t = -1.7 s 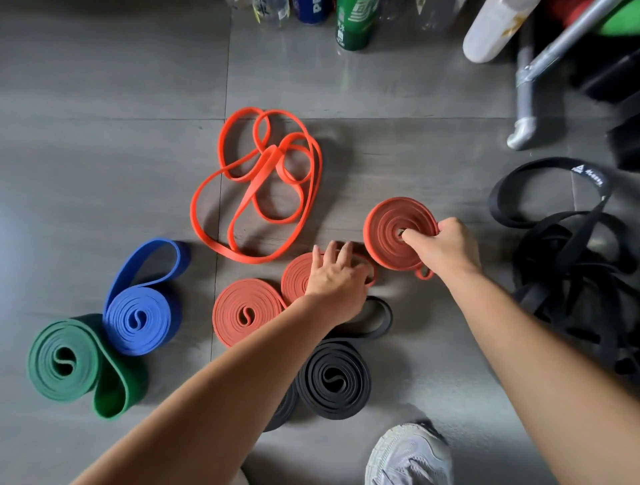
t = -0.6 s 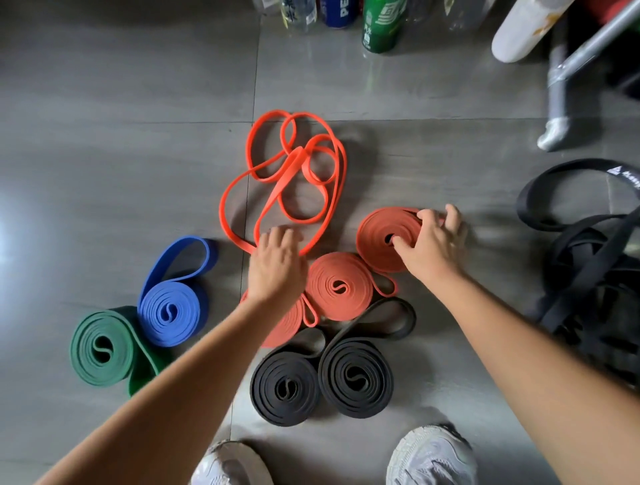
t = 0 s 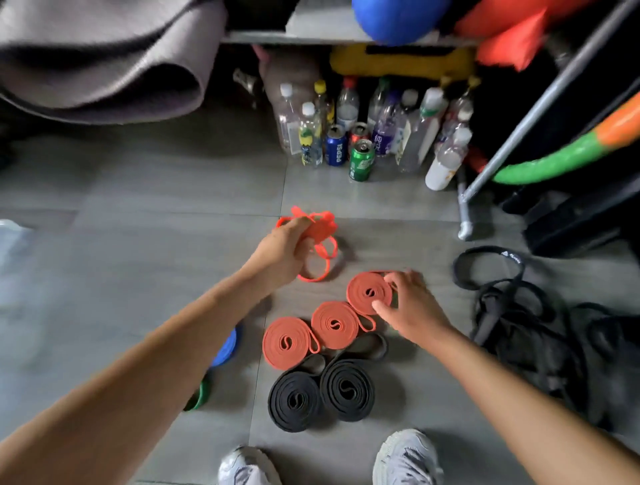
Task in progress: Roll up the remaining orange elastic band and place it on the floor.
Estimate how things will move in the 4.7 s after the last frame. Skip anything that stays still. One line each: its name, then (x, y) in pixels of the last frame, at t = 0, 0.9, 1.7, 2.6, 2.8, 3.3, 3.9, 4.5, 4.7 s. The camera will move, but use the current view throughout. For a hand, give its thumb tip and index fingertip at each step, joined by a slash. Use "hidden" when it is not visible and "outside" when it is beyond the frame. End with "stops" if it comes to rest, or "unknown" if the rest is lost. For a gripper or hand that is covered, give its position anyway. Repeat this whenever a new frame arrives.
bright orange elastic band: (314, 236) (402, 407) outside outside outside outside outside outside outside
left hand: (309, 237)/(317, 227) outside outside outside outside unknown

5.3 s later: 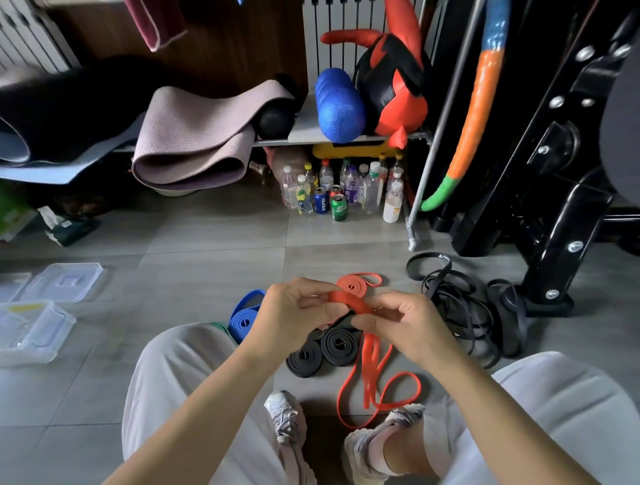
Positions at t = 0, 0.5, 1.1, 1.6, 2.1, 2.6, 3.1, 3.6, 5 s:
bright orange elastic band: (350, 303) (345, 297) (341, 316) (340, 298) (343, 295) (347, 288) (350, 273) (346, 288) (355, 254)
left hand: (345, 311)/(351, 296) (336, 297)/(348, 290) (338, 317)/(343, 301) (339, 304)/(345, 291) (333, 292)/(341, 283) (343, 292)/(344, 265) (337, 278)/(340, 261) (349, 289)/(356, 278) (340, 248)/(351, 243)
right hand: (347, 318)/(345, 303) (344, 312)/(346, 299) (341, 318)/(337, 309) (344, 315)/(340, 303) (343, 304)/(339, 299) (348, 294)/(344, 281) (362, 290)/(360, 273) (343, 296)/(340, 289) (361, 268)/(364, 252)

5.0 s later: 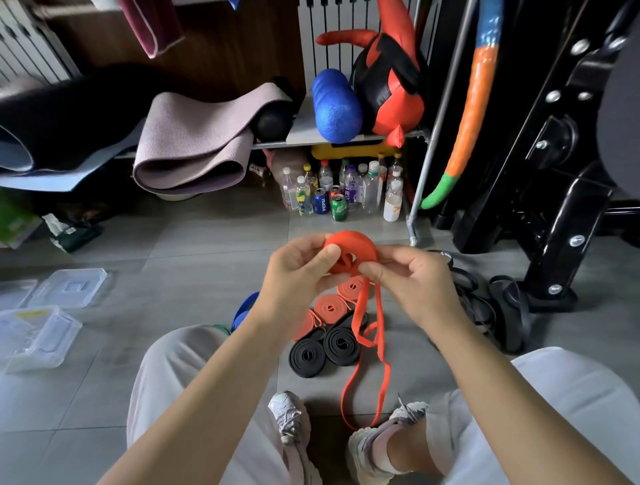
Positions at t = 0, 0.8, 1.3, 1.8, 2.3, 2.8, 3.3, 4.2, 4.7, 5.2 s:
bright orange elastic band: (350, 253) (341, 255) (341, 275) (338, 241) (339, 277) (332, 246) (334, 279) (331, 294) (337, 294) (338, 291)
left hand: (336, 248)/(346, 243) (327, 249)/(333, 234) (344, 275)/(346, 240) (327, 241)/(328, 221) (338, 273)/(351, 249) (320, 247)/(317, 229) (327, 272)/(342, 262) (314, 283)/(310, 280) (329, 283)/(339, 271) (329, 288)/(328, 262)
right hand: (357, 268)/(359, 251) (354, 279)/(353, 269) (351, 279)/(344, 269) (350, 267)/(354, 249) (345, 283)/(338, 271) (348, 262)/(348, 247) (343, 285)/(342, 272) (349, 296)/(347, 281) (342, 300)/(340, 285) (352, 296)/(346, 281)

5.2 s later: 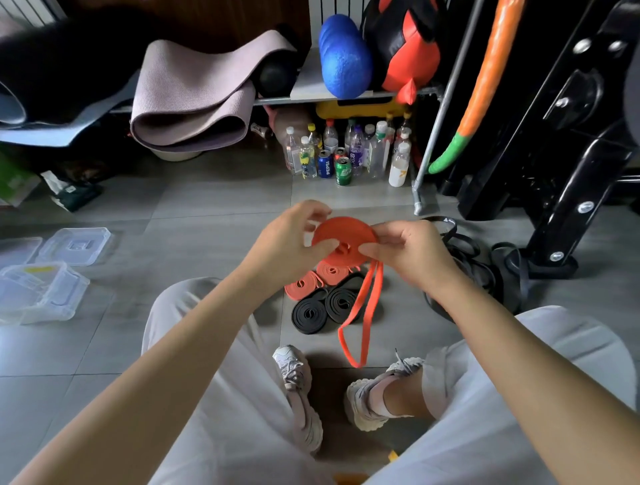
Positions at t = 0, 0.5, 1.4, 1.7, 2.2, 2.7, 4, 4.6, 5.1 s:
bright orange elastic band: (344, 243) (339, 230) (340, 229) (337, 253) (338, 236) (340, 252) (338, 250) (288, 234) (306, 259)
left hand: (335, 239)/(335, 214) (327, 228)/(334, 206) (323, 222)/(327, 197) (330, 252)/(332, 222) (323, 233)/(332, 213) (338, 248)/(341, 206) (336, 238)/(343, 202) (282, 215)/(293, 200) (305, 246)/(310, 231)
right hand: (358, 249)/(353, 233) (359, 251)/(358, 232) (365, 250)/(361, 232) (353, 257)/(351, 243) (359, 253)/(354, 235) (353, 255)/(350, 241) (350, 250)/(348, 239) (384, 275)/(385, 267) (363, 286)/(372, 280)

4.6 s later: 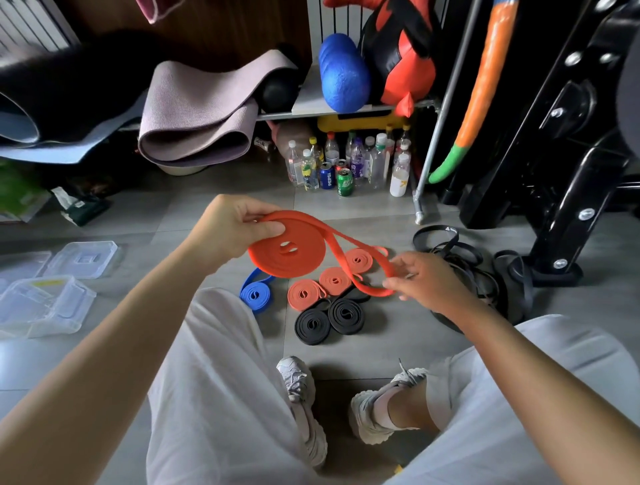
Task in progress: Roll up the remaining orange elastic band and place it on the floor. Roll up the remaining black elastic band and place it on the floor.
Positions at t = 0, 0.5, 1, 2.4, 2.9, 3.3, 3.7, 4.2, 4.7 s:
bright orange elastic band: (289, 245) (306, 269) (323, 267) (339, 224) (319, 174) (325, 256) (333, 272) (333, 268) (348, 266)
black elastic band: (457, 266) (457, 266) (457, 266) (457, 266) (457, 266) (457, 266) (457, 266) (457, 266) (421, 228)
left hand: (283, 227)/(293, 212) (305, 257)/(310, 241) (323, 255)/(330, 242) (312, 217)/(317, 208) (300, 175)/(301, 168) (310, 259)/(313, 252) (324, 276)/(329, 276) (344, 278)/(340, 269) (373, 269)/(371, 269)
right hand: (384, 284)/(384, 276) (363, 295)/(372, 290) (340, 263)/(336, 244) (369, 238)/(369, 222) (340, 180)/(342, 177) (338, 265)/(342, 265) (346, 277)/(350, 274) (375, 285)/(382, 276) (419, 294)/(426, 294)

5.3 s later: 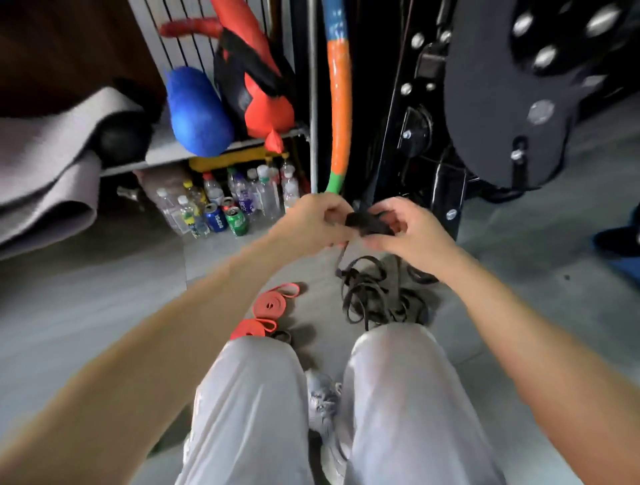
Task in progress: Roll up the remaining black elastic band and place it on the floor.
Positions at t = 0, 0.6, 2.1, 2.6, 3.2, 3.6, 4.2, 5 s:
black elastic band: (368, 224) (334, 182) (314, 349) (306, 338) (300, 347) (304, 322) (292, 317) (292, 332)
left hand: (354, 233)/(354, 223) (255, 190)/(248, 189) (284, 393)/(281, 336) (289, 394)/(283, 369) (283, 397)/(284, 369) (290, 395)/(290, 354) (268, 366)/(269, 344) (275, 379)/(282, 366)
right hand: (359, 241)/(364, 213) (388, 222)/(386, 234) (312, 391)/(316, 398) (306, 403)/(299, 387) (293, 401)/(280, 386) (304, 390)/(300, 363) (284, 401)/(284, 384) (292, 395)/(284, 367)

